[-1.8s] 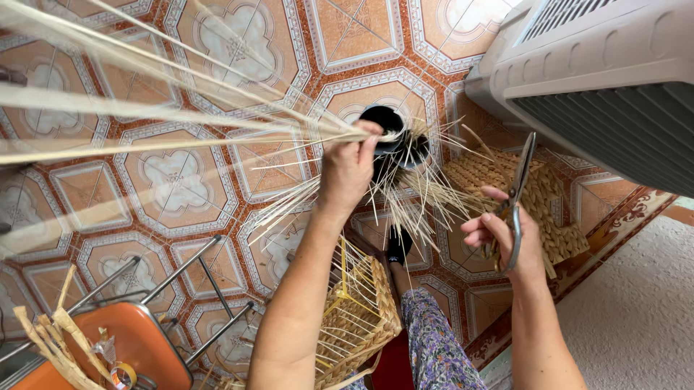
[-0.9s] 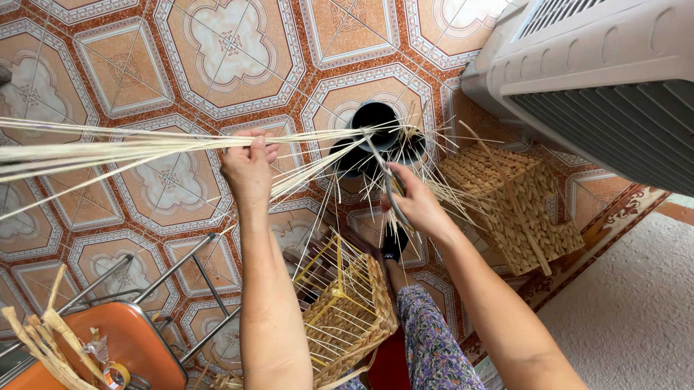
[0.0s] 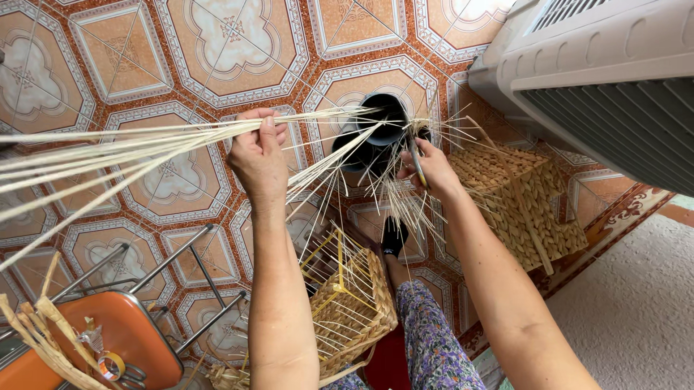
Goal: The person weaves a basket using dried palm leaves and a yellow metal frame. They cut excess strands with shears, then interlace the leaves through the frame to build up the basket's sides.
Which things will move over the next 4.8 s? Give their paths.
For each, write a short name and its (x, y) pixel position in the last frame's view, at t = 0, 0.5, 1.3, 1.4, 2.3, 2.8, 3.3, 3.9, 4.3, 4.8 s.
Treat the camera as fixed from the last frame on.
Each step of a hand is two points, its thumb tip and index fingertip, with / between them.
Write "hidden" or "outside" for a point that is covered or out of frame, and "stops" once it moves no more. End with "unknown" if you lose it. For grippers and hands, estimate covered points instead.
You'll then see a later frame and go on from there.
bunch of thin pale reeds: (184, 138) (188, 130) (256, 114) (317, 126) (367, 127) hidden hidden hidden hidden hidden
large metal shears: (415, 158) (401, 154) (420, 171) (422, 172) (452, 210) (481, 280) (422, 249) (451, 250) (458, 271) (459, 285)
single thin pale reed: hidden hidden hidden hidden hidden hidden hidden (342, 168) (300, 186) (131, 294)
left hand: (267, 118)/(272, 114) (233, 112)/(235, 108) (384, 113)/(385, 113) (387, 127)/(384, 114) (342, 244)/(325, 224) (235, 279)/(237, 268) (317, 175)/(311, 154) (326, 185)/(329, 181) (278, 187)/(282, 183) (255, 250)/(259, 248)
right hand: (403, 153)/(409, 140) (391, 159)/(400, 146) (407, 160)/(410, 148) (407, 162)/(414, 147) (436, 202)/(463, 164) (462, 270)/(485, 257) (412, 246)/(429, 234) (433, 245)/(455, 234) (442, 260)/(469, 242) (442, 267)/(466, 244)

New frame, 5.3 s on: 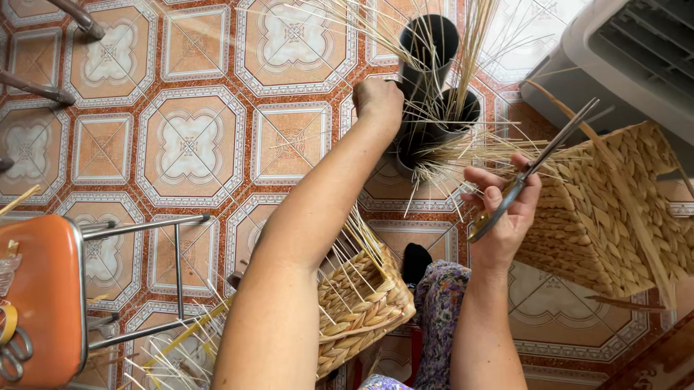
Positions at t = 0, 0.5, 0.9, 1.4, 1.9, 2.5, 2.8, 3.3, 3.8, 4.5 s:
large metal shears: (526, 175) (537, 173) (534, 172) (571, 211) (651, 217) (633, 173) (610, 171) (519, 208) stops
half-woven basket on yellow frame: (352, 292) (352, 292) (352, 292) (352, 292) (352, 292) (352, 292) (352, 292) (279, 311) (285, 312) (280, 297)
finished woven basket: (602, 211) (602, 211) (602, 211) (602, 211) (602, 211) (602, 211) (602, 211) (602, 211) (589, 163) (599, 167)
single thin pale reed: (304, 74) (245, 78) hidden hidden hidden hidden hidden hidden hidden hidden
left hand: (379, 111)/(379, 106) (373, 101)/(370, 98) (384, 102)/(385, 88) (287, 304)/(280, 254) outside (207, 387)/(205, 370) (211, 386)/(208, 370) (216, 365)/(199, 350) (220, 366)/(212, 342) (221, 359)/(218, 343)
right hand: (491, 186)/(517, 160) (499, 184)/(521, 155) (499, 182)/(521, 153) (543, 201)/(565, 157) (614, 211)/(659, 197) (616, 192)/(665, 158) (599, 189)/(624, 171) (475, 222)/(477, 200) (568, 156)/(645, 117) (573, 182)/(659, 114)

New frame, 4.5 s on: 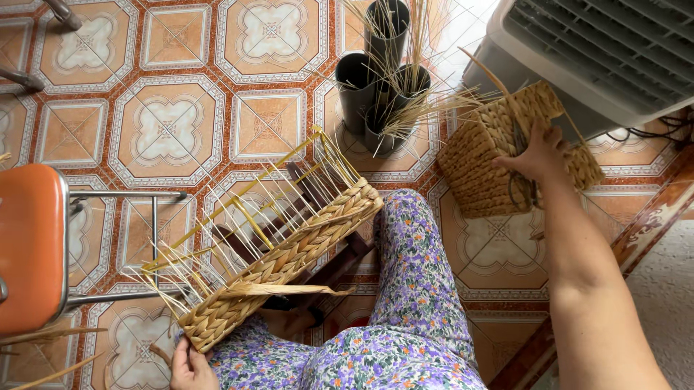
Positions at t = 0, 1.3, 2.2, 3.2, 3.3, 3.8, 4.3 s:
half-woven basket on yellow frame: (266, 244) (261, 250) (264, 240) (271, 238) (271, 236) (277, 229) (290, 239)
finished woven basket: (510, 152) (495, 192) (460, 149) (451, 139) stops
long flat dried leaf strip: (513, 108) (513, 108) (513, 108) (474, 130) (474, 130) (500, 117) (407, 161)
left hand: (193, 345)/(190, 330) (199, 339)/(191, 327) (204, 339)/(195, 326) (198, 320)/(194, 306) (198, 320)/(193, 306) (201, 314)/(193, 302) (207, 342)/(199, 326)
right hand: (494, 165)/(540, 114) (481, 207)/(521, 155) (435, 180)/(451, 127) (488, 155)/(495, 139) (492, 156)/(497, 145) (516, 136)/(522, 117) (372, 196)/(369, 179)

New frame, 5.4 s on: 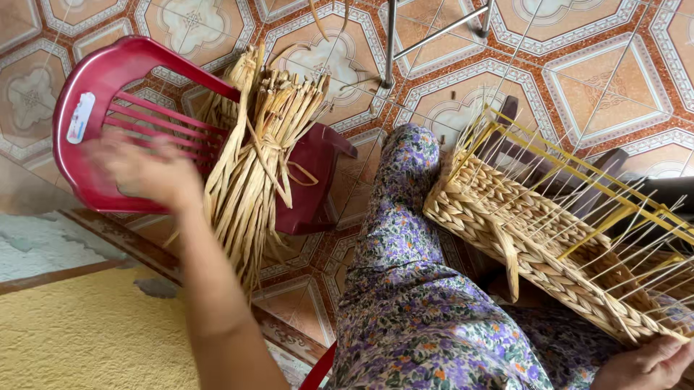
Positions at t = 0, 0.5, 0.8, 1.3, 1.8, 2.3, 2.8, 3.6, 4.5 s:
half-woven basket on yellow frame: (558, 233) (560, 230) (559, 228) (584, 247) (550, 231) (550, 235) (551, 239) (583, 236) (578, 231)
red plastic chair: (201, 141) (209, 140) (233, 135) (239, 134) stops
tied bundle of dried leaves: (258, 168) (258, 168) (258, 168) (316, 159) (310, 153) (312, 151) (308, 158) (307, 169) (307, 168)
left hand: (151, 145)/(110, 134) (86, 172)/(108, 177) (127, 160)/(128, 164) (324, 139)/(329, 127) (321, 140)/(322, 138) (314, 131)/(318, 135) (315, 132)/(315, 145) (318, 139)/(322, 134) (328, 136)/(322, 141)
right hand: (674, 344)/(662, 336) (684, 347)/(662, 341) (676, 346)/(675, 327) (690, 351)/(688, 334) (661, 333)/(672, 322) (665, 334)/(671, 324) (665, 337)/(672, 327) outside/(685, 331) outside

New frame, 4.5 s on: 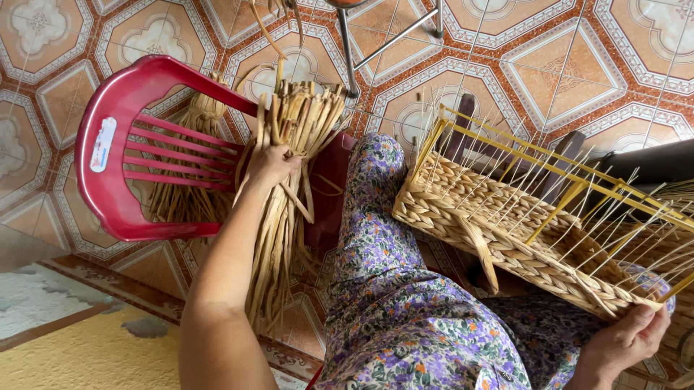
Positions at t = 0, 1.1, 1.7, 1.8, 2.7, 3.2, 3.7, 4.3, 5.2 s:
dried palm leaf weaving strand: hidden hidden hidden hidden hidden hidden hidden (255, 167) (257, 131)
left hand: (299, 157)/(294, 162) (302, 157)/(305, 149) (300, 149)/(300, 147) (300, 155)/(302, 147) (296, 169)/(304, 153) (309, 165)/(310, 153) (301, 146)/(296, 144) (293, 143)/(293, 138) (257, 152)/(256, 153)
right hand: (649, 314)/(652, 296) (649, 312)/(645, 299) (647, 311)/(641, 299) (647, 311)/(640, 299) (648, 307)/(641, 294) (543, 275)/(556, 259) (478, 250)/(493, 226) stops

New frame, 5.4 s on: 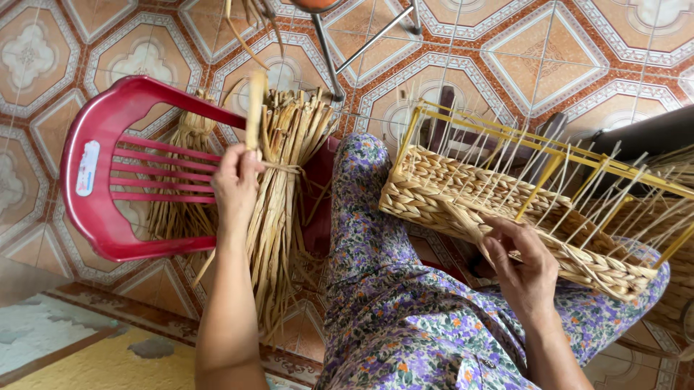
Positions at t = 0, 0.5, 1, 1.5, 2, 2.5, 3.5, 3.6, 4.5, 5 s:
half-woven basket on yellow frame: (526, 204) (539, 196) (554, 200) (562, 197) (565, 199) (562, 199) (560, 197) (560, 198) (552, 201) (557, 197)
dried palm leaf weaving strand: (253, 130) (609, 287) (611, 282) (612, 276) (613, 276) (618, 271) (567, 269) (561, 268) (524, 300) (526, 300)
left hand: (255, 153)/(261, 152) (470, 263)/(478, 252) (467, 191)/(467, 182) (469, 194)/(467, 188) (462, 205)/(464, 200) (468, 191)/(464, 186) (480, 201)/(485, 197) (482, 200)/(486, 197) (482, 198)/(484, 196) (483, 177)/(484, 170)
right hand: (484, 235)/(488, 216) (623, 268)/(614, 255) (605, 281)/(610, 269) (499, 209)/(502, 198) (487, 204)/(489, 189) (473, 199)/(483, 190) (628, 218)/(641, 213) (638, 219)/(652, 214) (543, 218)/(539, 212) (556, 239)/(575, 237)

